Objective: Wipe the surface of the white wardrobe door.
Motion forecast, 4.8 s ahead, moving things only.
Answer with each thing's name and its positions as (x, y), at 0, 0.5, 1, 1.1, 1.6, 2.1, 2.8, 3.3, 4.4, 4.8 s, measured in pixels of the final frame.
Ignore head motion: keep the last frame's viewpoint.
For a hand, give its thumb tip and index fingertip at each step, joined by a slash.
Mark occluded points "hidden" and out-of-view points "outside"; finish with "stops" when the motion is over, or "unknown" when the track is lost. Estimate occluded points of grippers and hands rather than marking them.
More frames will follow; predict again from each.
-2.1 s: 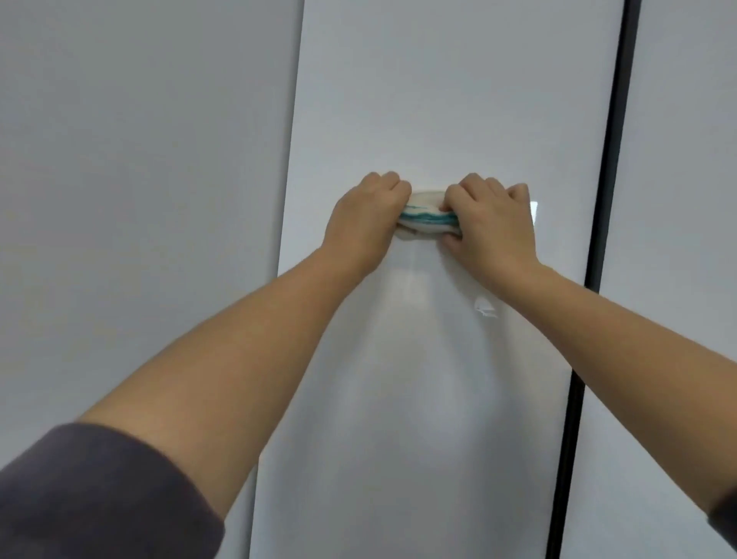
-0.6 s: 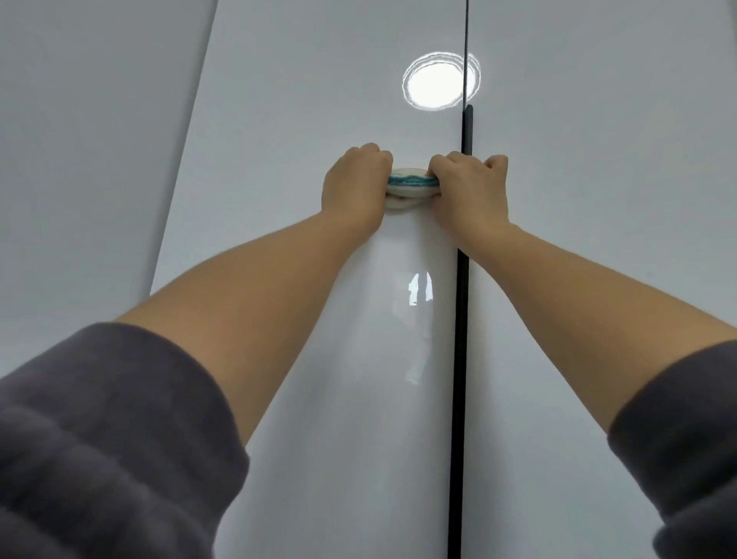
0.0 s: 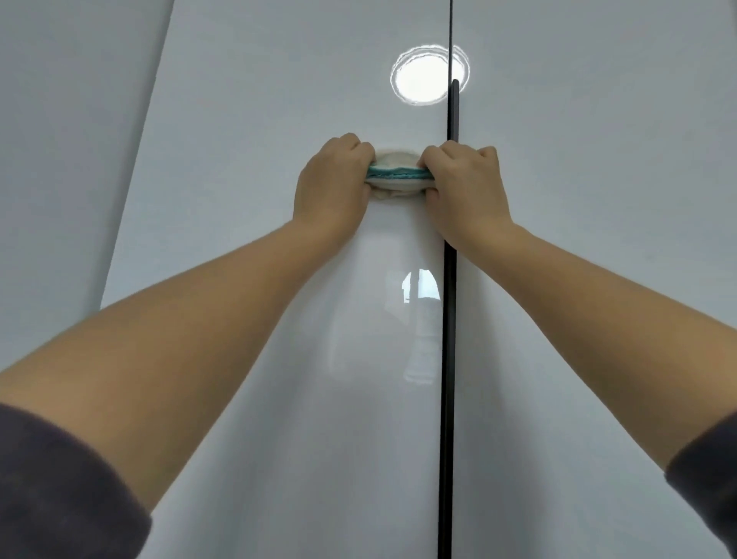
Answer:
cream cloth with teal trim: (400, 173) (394, 364) outside outside (356, 532) outside (364, 510) outside (282, 521) outside
left hand: (346, 180)/(358, 169) (331, 366)/(351, 352) outside outside (294, 539)/(305, 537) outside (299, 517)/(317, 502) outside (225, 529)/(244, 509) outside
right hand: (453, 183)/(436, 174) (430, 385)/(422, 368) outside outside (401, 545)/(392, 531) outside (399, 522)/(388, 491) outside (327, 550)/(313, 510) outside

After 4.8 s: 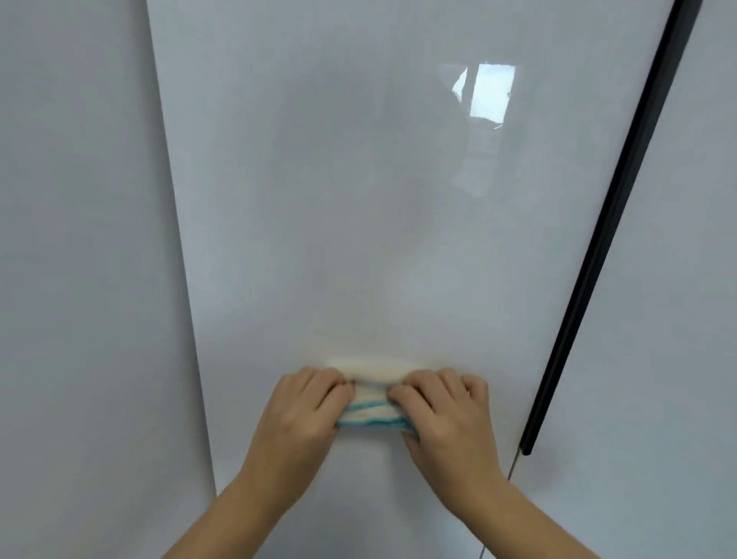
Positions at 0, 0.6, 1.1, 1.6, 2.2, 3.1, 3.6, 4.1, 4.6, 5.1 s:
cream cloth with teal trim: (375, 399) (338, 93) (276, 281) (226, 62) (234, 298) (253, 468) (252, 497) (273, 497) (267, 497) (262, 558)
left hand: (336, 397)/(348, 392) (268, 116)/(287, 89) (226, 300)/(236, 287) (129, 57)/(160, 53) (174, 338)/(196, 313) (234, 506)/(228, 460) (222, 533)/(221, 515) (240, 483)/(243, 487) (239, 489)/(238, 495) (242, 552)/outside
right hand: (407, 404)/(397, 396) (402, 122)/(382, 88) (330, 287)/(313, 283) (291, 103)/(263, 73) (286, 303)/(261, 297) (291, 471)/(272, 464) (294, 503)/(275, 489) (294, 544)/(293, 538) (287, 495)/(274, 516) outside

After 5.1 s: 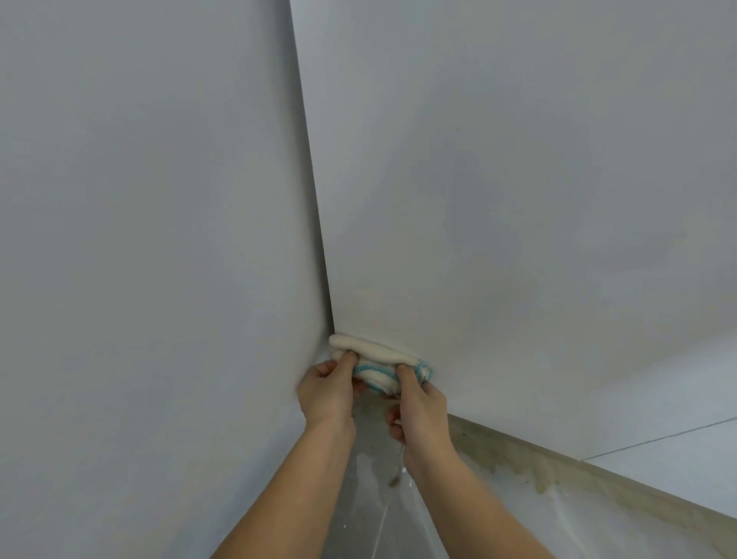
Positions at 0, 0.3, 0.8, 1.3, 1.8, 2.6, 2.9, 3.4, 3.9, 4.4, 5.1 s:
cream cloth with teal trim: (379, 364) (373, 385) (392, 410) (402, 408) (453, 371) (727, 243) hidden outside (560, 426) (525, 448) (598, 445)
left hand: (356, 354)/(349, 367) (354, 377)/(355, 385) (377, 407)/(372, 416) (382, 405)/(384, 402) (426, 364)/(419, 364) (667, 207)/(609, 229) unknown
right hand: (397, 371)/(388, 385) (389, 391)/(381, 399) (407, 415)/(400, 421) (417, 415)/(414, 412) (477, 382)/(471, 377) outside unknown

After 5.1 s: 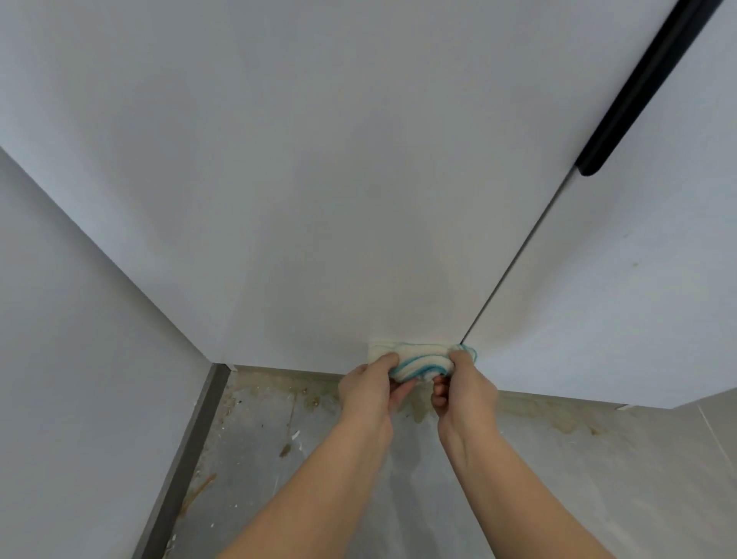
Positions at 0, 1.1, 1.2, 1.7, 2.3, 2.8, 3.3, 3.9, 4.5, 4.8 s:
cream cloth with teal trim: (420, 361) hidden hidden hidden outside hidden (19, 22) (193, 284) (183, 77) (230, 16)

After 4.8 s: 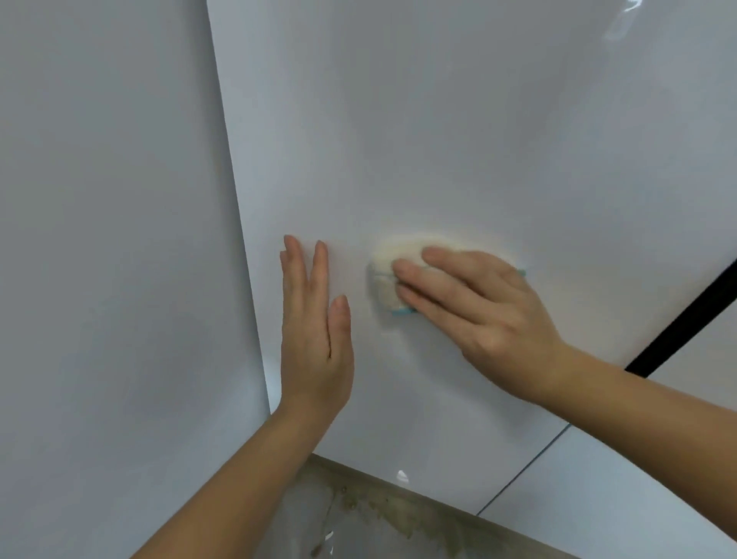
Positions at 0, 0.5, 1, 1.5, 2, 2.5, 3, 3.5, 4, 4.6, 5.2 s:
cream cloth with teal trim: (430, 273) (435, 395) (632, 215) (458, 460) (475, 406) (456, 441) (322, 401) (405, 373) hidden hidden hidden
left hand: (341, 291)/(316, 240) (362, 357)/(357, 301) (490, 251)/(514, 164) (412, 413)/(442, 362) (407, 344)/(437, 272) (326, 355)/(349, 292) (265, 377)/(278, 313) (306, 259)/(324, 174) unknown
right hand: (434, 286)/(409, 273) (428, 404)/(418, 405) (638, 236)/(620, 211) (453, 486)/(442, 479) (480, 426)/(482, 434) (514, 472)/(511, 477) (334, 449)/(336, 448) (416, 395)/(426, 405) unknown

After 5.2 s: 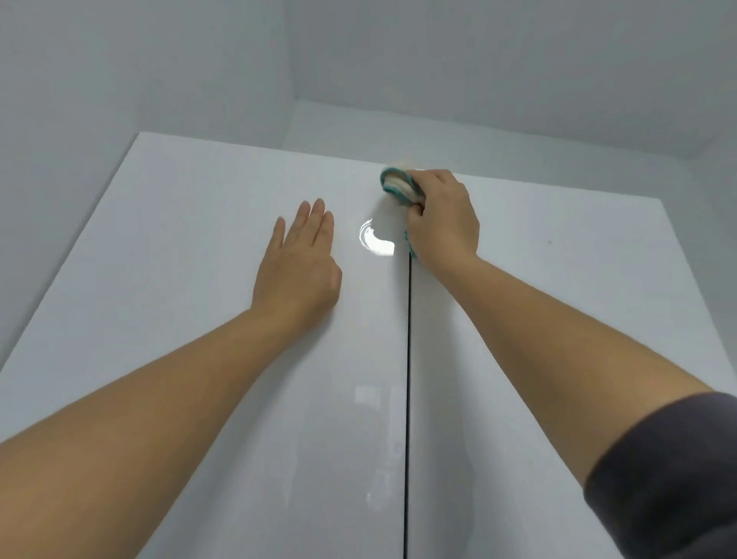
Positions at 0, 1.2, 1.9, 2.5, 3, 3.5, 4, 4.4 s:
cream cloth with teal trim: (403, 194) (444, 179) (519, 191) (633, 197) (664, 225) (608, 228) (471, 227) (415, 245)
left hand: (322, 252)/(323, 202) (409, 224)/(392, 188) (405, 225)/(392, 191) (404, 227)/(393, 193) (405, 227)/(394, 191) (401, 229)/(397, 195) (386, 231)/(366, 193) (369, 232)/(368, 195)
right hand: (427, 205)/(407, 173) (464, 199)/(453, 185) (545, 203)/(531, 198) (649, 214)/(639, 204) (664, 208)/(688, 207) (619, 211)/(616, 210) (479, 218)/(480, 194) (426, 250)/(411, 221)

